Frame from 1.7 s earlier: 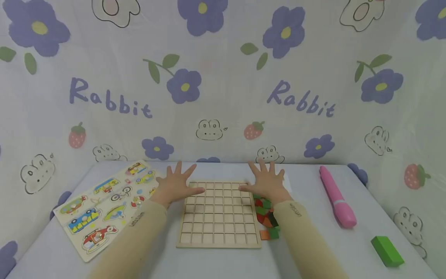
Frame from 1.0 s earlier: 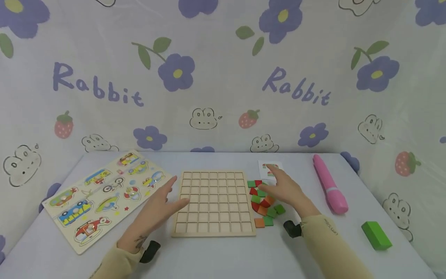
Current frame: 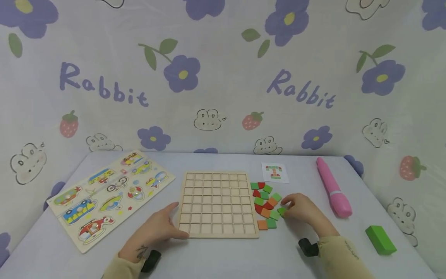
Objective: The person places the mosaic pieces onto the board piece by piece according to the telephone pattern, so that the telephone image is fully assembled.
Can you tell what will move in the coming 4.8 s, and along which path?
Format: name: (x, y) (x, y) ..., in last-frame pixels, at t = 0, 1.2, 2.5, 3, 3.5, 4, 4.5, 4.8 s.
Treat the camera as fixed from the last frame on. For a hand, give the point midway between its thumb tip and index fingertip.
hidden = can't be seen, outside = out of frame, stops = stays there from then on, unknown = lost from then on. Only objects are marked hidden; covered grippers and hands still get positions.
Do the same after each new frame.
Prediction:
lime green square tile: (282, 211) (262, 185) (234, 191) stops
right hand: (281, 203) (262, 182) (240, 186) (245, 179) (270, 182) (266, 181) stops

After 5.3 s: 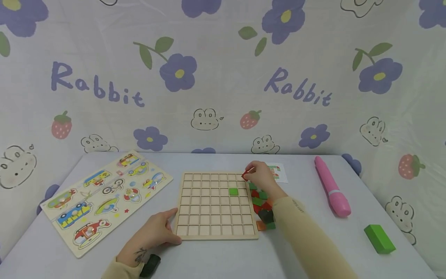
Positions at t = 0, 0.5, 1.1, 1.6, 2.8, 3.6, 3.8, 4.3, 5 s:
red quarter-circle tile: (245, 174) (232, 181) stops
light green square tile: hidden hidden hidden hidden (275, 196) (279, 187) (264, 179) (226, 176) (224, 184)
right hand: (247, 171) (236, 176) (234, 179) (238, 173) (274, 190) (275, 183) (263, 176) (230, 174) (227, 179)

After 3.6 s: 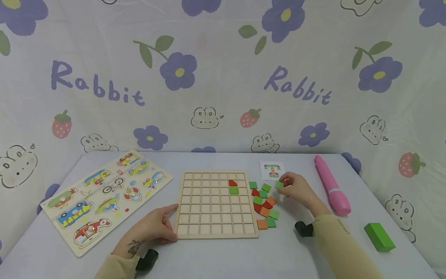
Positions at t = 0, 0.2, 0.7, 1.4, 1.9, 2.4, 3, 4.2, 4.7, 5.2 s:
light green square tile: (279, 185) (264, 177) (226, 175) (224, 182) stops
light green square tile: (274, 214) (274, 214) (274, 214) (274, 214) (274, 214) (274, 214) (275, 214) (252, 183) (222, 176) (216, 181)
right hand: (276, 182) (263, 175) (230, 172) (227, 178) (231, 169) (265, 187) (277, 208) (255, 180) (227, 174) (221, 177)

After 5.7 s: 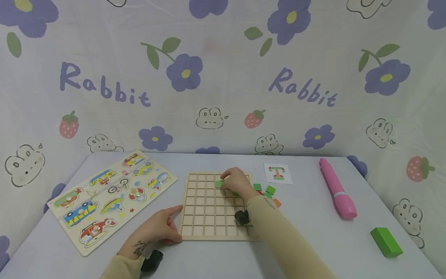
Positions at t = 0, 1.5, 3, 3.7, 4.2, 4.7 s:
medium green square tile: hidden (275, 225) (219, 178) (211, 183) stops
right hand: (225, 178) (275, 217) (224, 175) (216, 178) (215, 180) (223, 166)

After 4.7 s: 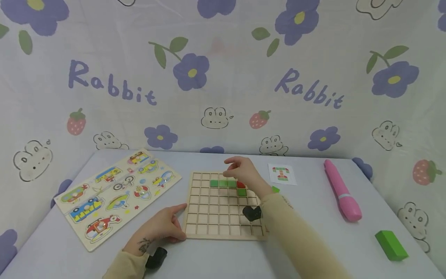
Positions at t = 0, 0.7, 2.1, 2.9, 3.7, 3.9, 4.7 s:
red quarter-circle tile: (275, 209) (275, 209) (275, 203) (214, 174) (206, 182) stops
right hand: (227, 166) (273, 193) (272, 196) (221, 171) (211, 177) (211, 177) (212, 172)

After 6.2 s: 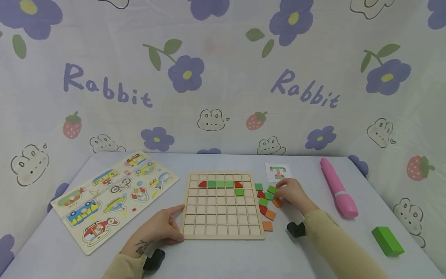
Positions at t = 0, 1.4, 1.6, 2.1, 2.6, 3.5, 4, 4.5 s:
lime green square tile: (272, 189) (222, 175) (212, 179) (204, 189) stops
right hand: (274, 187) (229, 173) (219, 176) (211, 185) (210, 185) (223, 172) (263, 178) (277, 198)

